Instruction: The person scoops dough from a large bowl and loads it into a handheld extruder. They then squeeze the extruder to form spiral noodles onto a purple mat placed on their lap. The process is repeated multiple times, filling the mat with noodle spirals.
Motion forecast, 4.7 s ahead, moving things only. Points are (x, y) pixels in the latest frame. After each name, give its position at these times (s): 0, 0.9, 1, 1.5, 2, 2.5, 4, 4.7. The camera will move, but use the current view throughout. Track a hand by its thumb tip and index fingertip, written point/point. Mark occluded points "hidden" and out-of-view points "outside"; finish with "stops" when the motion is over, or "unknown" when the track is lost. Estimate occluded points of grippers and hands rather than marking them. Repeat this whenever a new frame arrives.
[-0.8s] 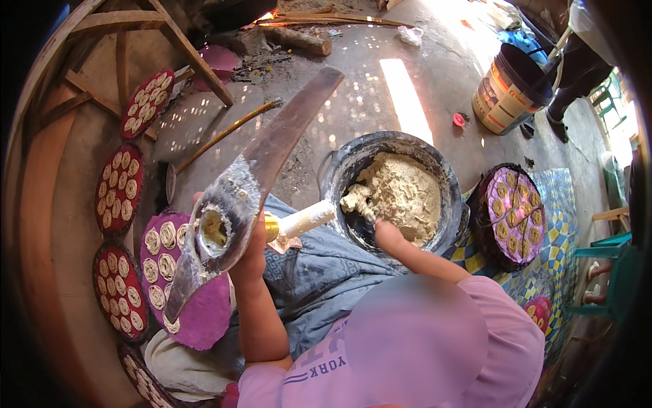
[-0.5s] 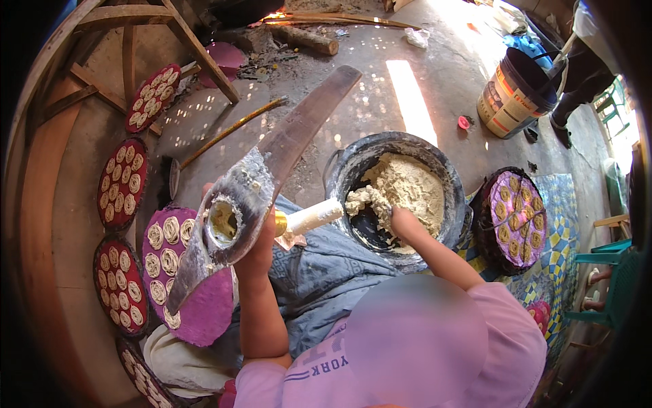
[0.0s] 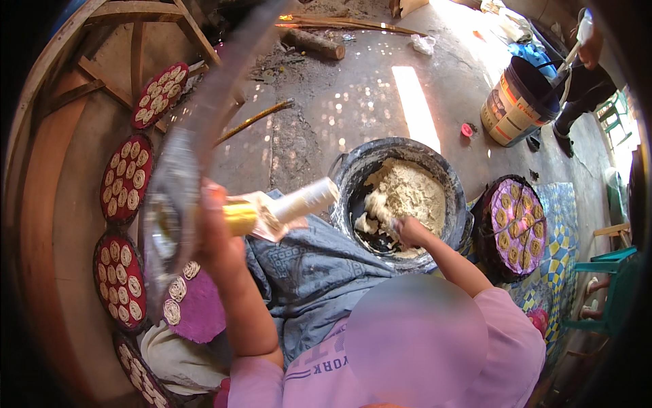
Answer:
wooden-handled brass dough extruder with plunger: (194, 209) (236, 196) (240, 196) (248, 206) (242, 214) (278, 208) (287, 129) (334, 138)
dough-covered metal spoon: (389, 221) (378, 237) (385, 244) (382, 241) (398, 235) (389, 241) (397, 131) (433, 147)
scoop of pale dough: (375, 206) (364, 226) (368, 231) (367, 230) (372, 229) (367, 232) (329, 120) (376, 137)
left hand: (221, 194)/(202, 189) (243, 183)/(228, 173) (246, 182)/(233, 171) (252, 190)/(241, 183) (247, 198)/(236, 190) (279, 193)/(274, 181) (308, 122)/(294, 112) (353, 130)/(342, 119)
right hand: (393, 226)/(396, 232) (384, 245)/(383, 244) (398, 252)/(396, 251) (386, 246)/(389, 247) (415, 240)/(415, 238) (399, 246)/(401, 246) (467, 164)/(458, 143) (503, 174)/(490, 156)

